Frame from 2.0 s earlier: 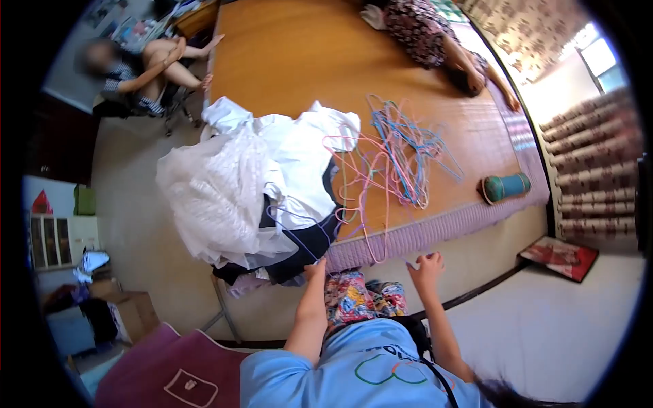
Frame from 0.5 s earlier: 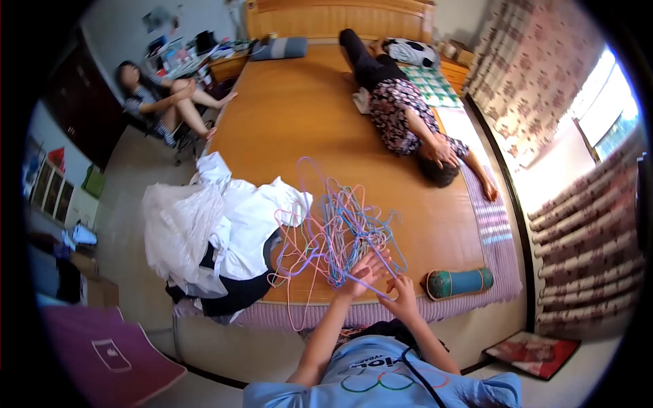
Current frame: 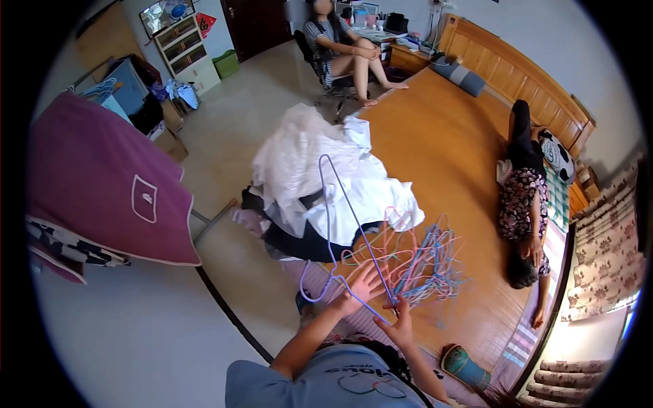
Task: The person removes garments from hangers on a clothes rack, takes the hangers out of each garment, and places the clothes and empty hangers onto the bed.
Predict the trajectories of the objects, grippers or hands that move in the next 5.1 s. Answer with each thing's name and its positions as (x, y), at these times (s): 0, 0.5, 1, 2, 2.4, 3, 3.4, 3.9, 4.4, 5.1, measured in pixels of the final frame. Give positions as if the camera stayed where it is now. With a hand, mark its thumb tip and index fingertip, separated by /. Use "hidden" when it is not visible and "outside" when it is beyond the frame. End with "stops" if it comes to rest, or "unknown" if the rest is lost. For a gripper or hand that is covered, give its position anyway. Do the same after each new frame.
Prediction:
purple wire hanger: (347, 245) (211, 212) (152, 203) (233, 108) (266, 117) (298, 141) (306, 137) (242, 154) (276, 147) (297, 110)
white tulle skirt: (296, 163) (296, 163) (296, 163) (296, 163) (296, 163) (297, 153) (302, 158) (323, 120) (311, 158) (307, 160)
left hand: (349, 292)/(375, 261) (228, 247)/(236, 212) (174, 214)/(170, 199) (209, 100)/(215, 100) (257, 105)/(265, 104) (250, 122)/(255, 124) (301, 115)/(303, 120) (300, 85)/(297, 97) (329, 126)/(330, 131) (281, 118)/(288, 128)
right hand: (376, 319)/(396, 297) (256, 265)/(266, 236) (183, 229)/(186, 209) (220, 132)/(238, 125) (228, 131)/(236, 141) (266, 135)/(266, 155) (270, 132)/(266, 146) (250, 125)/(237, 134) (263, 120)/(250, 132) (265, 96)/(260, 115)

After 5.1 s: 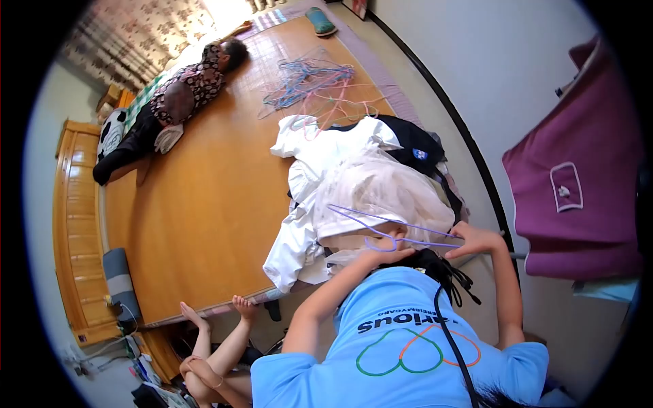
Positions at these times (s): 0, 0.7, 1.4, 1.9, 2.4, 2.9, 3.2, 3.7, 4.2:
purple wire hanger: (393, 228) (396, 251) (406, 219) (401, 212) (433, 247) (552, 77) (582, 37) hidden hidden
white tulle skirt: (383, 202) (384, 204) (406, 186) (413, 194) (425, 205) (426, 131) (393, 51) (215, 68) (220, 111)
left hand: (411, 250)/(404, 233) (323, 218)/(320, 218) (374, 202)/(378, 172) (384, 180)/(383, 166) (384, 239)/(381, 221) (529, 24)/(514, 13) unknown
right hand: (448, 260)/(452, 238) (448, 281)/(458, 255) (425, 262)/(433, 241) (420, 262)/(430, 244) (473, 274)/(489, 243) (461, 204)/(463, 203) (453, 97)/(444, 114) (312, 79)/(321, 85) outside

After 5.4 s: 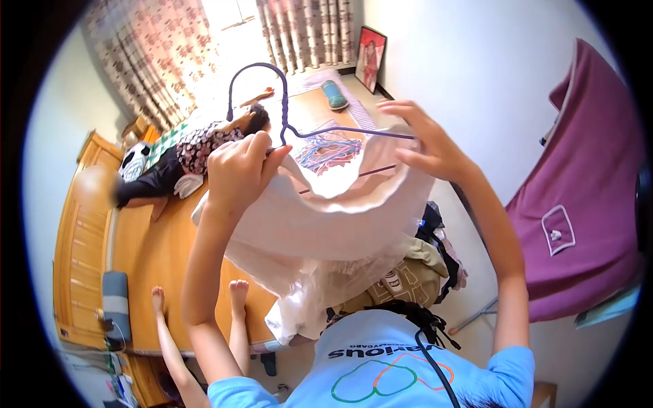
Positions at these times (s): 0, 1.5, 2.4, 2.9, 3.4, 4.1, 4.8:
purple wire hanger: (316, 143) outside hidden hidden hidden hidden hidden
white tulle skirt: (321, 240) (302, 365) hidden outside hidden hidden hidden
left hand: (290, 150)/(261, 155) outside unknown
right hand: (401, 150)/(387, 111) (336, 325)/(313, 330) unknown

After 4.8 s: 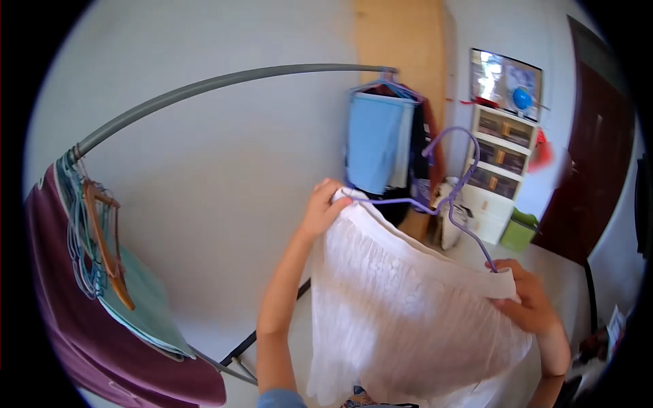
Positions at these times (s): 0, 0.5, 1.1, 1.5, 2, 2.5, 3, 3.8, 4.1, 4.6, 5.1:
purple wire hanger: (434, 216) (234, 79) (195, 118) (187, 132) (187, 132) hidden hidden hidden hidden hidden hidden
white tulle skirt: (408, 316) (308, 174) (248, 220) (224, 212) (224, 212) (224, 212) (224, 212) hidden hidden hidden hidden
left hand: (350, 198)/(345, 194) (224, 130)/(227, 128) (221, 191)/(223, 189) (171, 206)/(172, 201) (280, 366)/(275, 371) outside outside unknown
right hand: (498, 308)/(492, 295) (264, 86)/(263, 97) (216, 139)/(215, 148) (248, 124)/(243, 128) (318, 283)/(322, 278) (309, 309)/(314, 306) (290, 387)/(290, 383) unknown

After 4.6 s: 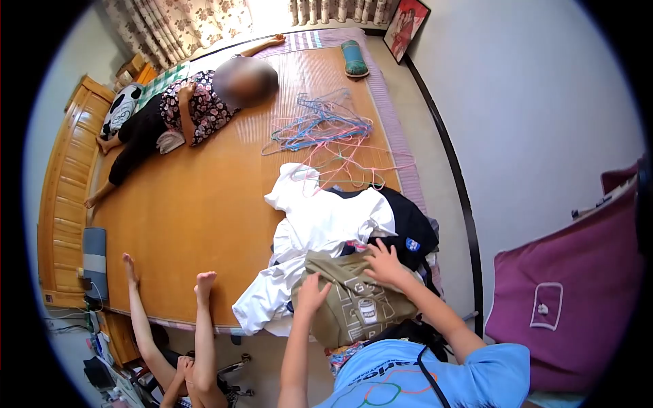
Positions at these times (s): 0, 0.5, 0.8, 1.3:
pink wire hanger: (375, 165) (375, 165) (370, 163) (353, 180)
left hand: (331, 287)/(320, 272) (343, 271)/(333, 257) (337, 271)/(332, 259) (336, 270)/(334, 258)
right hand: (366, 272)/(367, 258) (374, 191)/(374, 185) (366, 191)/(373, 181) (379, 181)/(382, 183)

